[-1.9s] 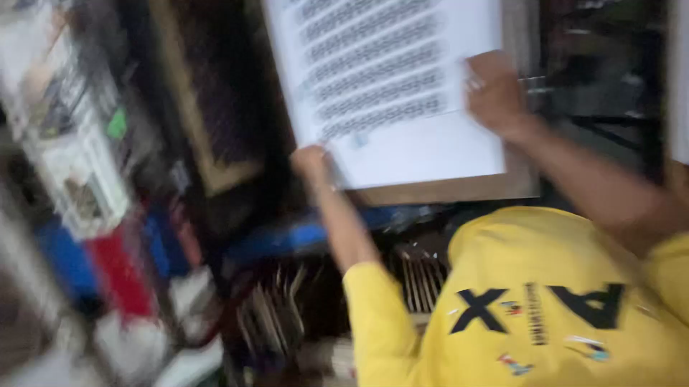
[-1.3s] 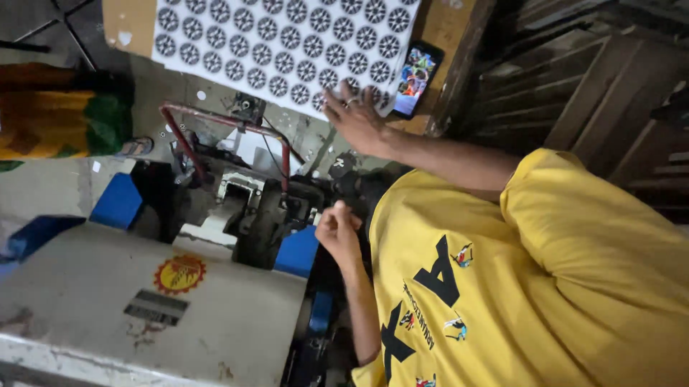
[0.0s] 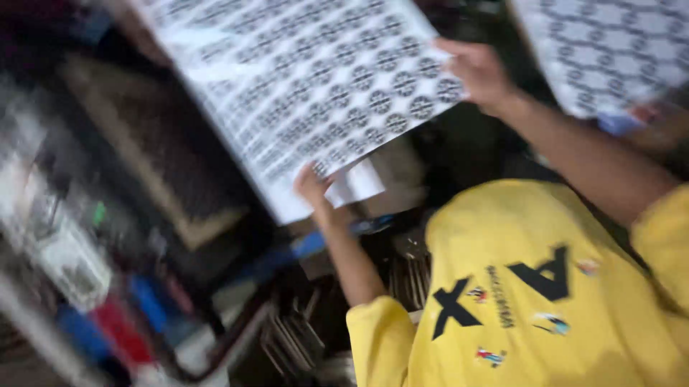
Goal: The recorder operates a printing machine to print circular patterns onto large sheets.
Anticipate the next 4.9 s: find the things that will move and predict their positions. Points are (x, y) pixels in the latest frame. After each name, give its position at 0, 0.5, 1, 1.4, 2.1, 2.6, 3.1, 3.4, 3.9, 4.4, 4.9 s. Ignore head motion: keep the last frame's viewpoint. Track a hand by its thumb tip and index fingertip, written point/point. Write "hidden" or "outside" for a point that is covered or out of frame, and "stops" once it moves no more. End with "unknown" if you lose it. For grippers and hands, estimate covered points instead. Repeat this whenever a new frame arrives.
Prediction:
white sheet with black wheel patterns: (301, 70) (313, 91) hidden hidden hidden hidden hidden hidden hidden hidden hidden
white sheet with black wheel patterns: (608, 48) (608, 48) (608, 48) (608, 48) outside (348, 83) (285, 87) hidden hidden hidden hidden
white sheet with black wheel patterns: hidden hidden hidden hidden (620, 11) (620, 11) (620, 11) (620, 11) (620, 11) outside (385, 61)
left hand: (307, 164)/(314, 164) (286, 163)/(290, 166) (377, 160)/(392, 178) (506, 120)/(506, 121) (450, 81)/(446, 72) (311, 149)/(315, 151) (285, 176)/(291, 176) (362, 175)/(371, 180) (522, 112)/(524, 114) (542, 40)/(545, 24) (341, 152)/(348, 151)
right hand: (444, 68)/(433, 45) (378, 92)/(368, 76) (533, 78)/(554, 34) (523, 87)/(531, 59) (587, 71)/(587, 43) (412, 68)/(403, 45) (401, 88)/(389, 78) (537, 71)/(550, 32) (528, 83)/(534, 54) unknown

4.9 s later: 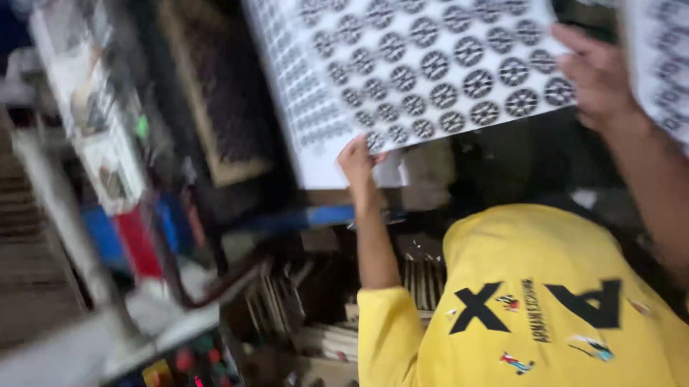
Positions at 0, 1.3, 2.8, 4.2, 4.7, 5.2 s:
white sheet with black wheel patterns: (662, 59) (662, 59) (406, 67) hidden hidden hidden
white sheet with black wheel patterns: hidden hidden hidden outside (605, 9) (423, 59)
left hand: (363, 135)/(369, 137) (554, 168)/(552, 168) (341, 114)/(342, 118) (621, 100)/(626, 106) (517, 102)/(515, 103) (361, 110)/(362, 113)
right hand: (554, 66)/(544, 34) (604, 131)/(615, 106) (471, 66)/(469, 40) (622, 99)/(634, 96) outside (499, 51)/(498, 24)

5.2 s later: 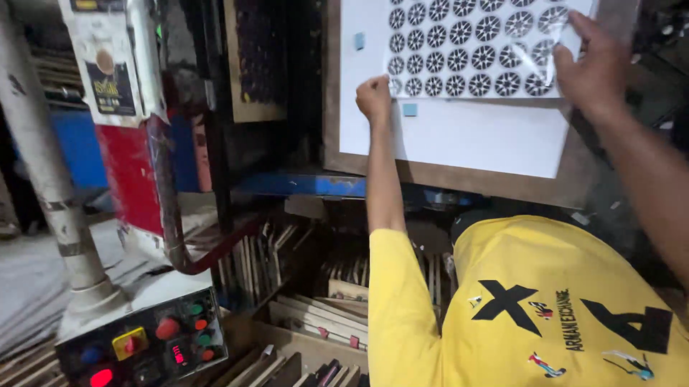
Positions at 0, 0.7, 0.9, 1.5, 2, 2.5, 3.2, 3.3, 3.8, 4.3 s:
white sheet with black wheel patterns: (670, 52) (670, 52) (670, 52) (650, 33) (546, 62) (484, 36) hidden hidden hidden hidden
left hand: (384, 77)/(384, 80) (415, 164)/(417, 165) (582, 185)/(581, 182) (671, 135)/(677, 140) (568, 116)/(568, 114) (395, 67)/(394, 74) (473, 139)/(475, 148) (577, 156)/(577, 161) (659, 179)/(657, 164) outside
right hand: (564, 53)/(573, 22) (624, 114)/(676, 81) (656, 173)/outside outside outside (587, 48)/(591, 20) outside (673, 159)/outside (660, 147)/outside outside

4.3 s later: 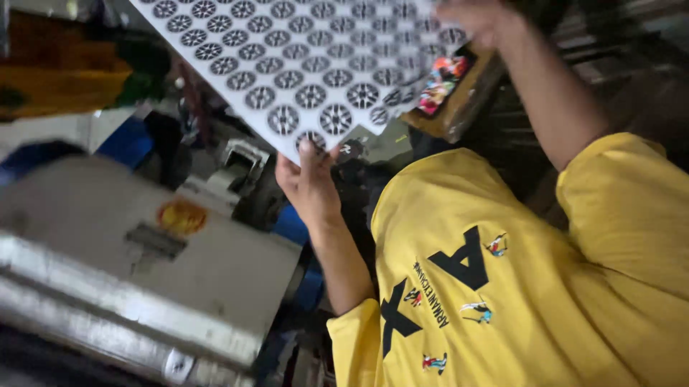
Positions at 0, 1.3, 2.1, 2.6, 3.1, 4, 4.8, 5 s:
white sheet with black wheel patterns: hidden (360, 26) outside (259, 126) (231, 181) hidden hidden hidden
white sheet with black wheel patterns: hidden hidden hidden (351, 10) (351, 10) (351, 10) (334, 4) (338, 36)
left hand: (303, 145)/(298, 130) (246, 310)/(251, 301) (331, 75)/(326, 68) (273, 204)/(278, 195) (234, 244)/(244, 243) (279, 152)/(274, 146) (354, 100)/(362, 96) (334, 108)/(332, 97)
right hand: (418, 23)/(406, 8) (348, 108)/(326, 71) (366, 42)/(370, 8) (368, 74)/(347, 66) (254, 150)/(235, 136) (364, 86)/(353, 43) (391, 50)/(388, 24) (458, 9)/(455, 5)

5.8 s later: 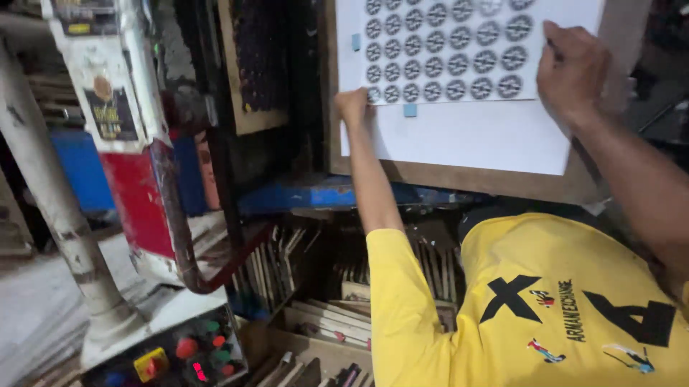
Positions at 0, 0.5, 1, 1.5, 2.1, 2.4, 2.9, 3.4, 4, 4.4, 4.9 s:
white sheet with black wheel patterns: outside outside outside outside (548, 39) (473, 30) hidden hidden hidden hidden hidden
white sheet with black wheel patterns: hidden hidden hidden hidden hidden hidden outside outside outside (648, 53) (477, 40)
left hand: (363, 92)/(365, 96) (468, 159)/(460, 166) outside outside (417, 91)/(419, 101) (383, 71)/(382, 78) (443, 141)/(443, 139) (645, 170)/(640, 168) outside (492, 129)/(496, 131) (384, 88)/(387, 95)
right hand: (553, 58)/(549, 40) outside outside unknown

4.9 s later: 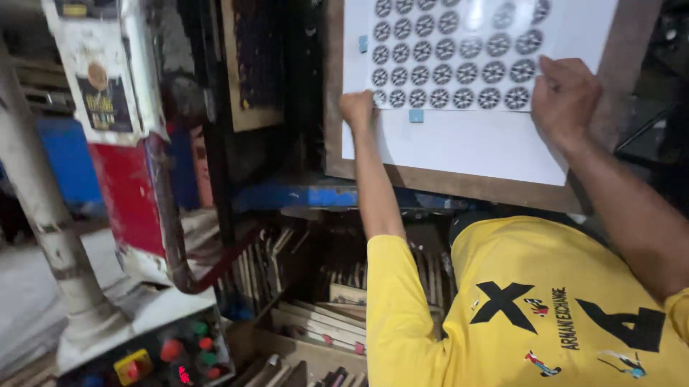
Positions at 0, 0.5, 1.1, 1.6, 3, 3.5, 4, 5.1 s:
white sheet with black wheel patterns: hidden hidden hidden hidden outside outside outside (426, 49)
left hand: (368, 90)/(370, 97) (602, 232)/(588, 235) (669, 156)/(661, 176) outside (470, 166)/(475, 180) (611, 168)/(605, 172) outside (347, 114)/(348, 112)
right hand: (544, 78)/(545, 59) (662, 151)/outside (653, 158)/(654, 152) outside (669, 165)/outside (651, 176)/(652, 170) unknown

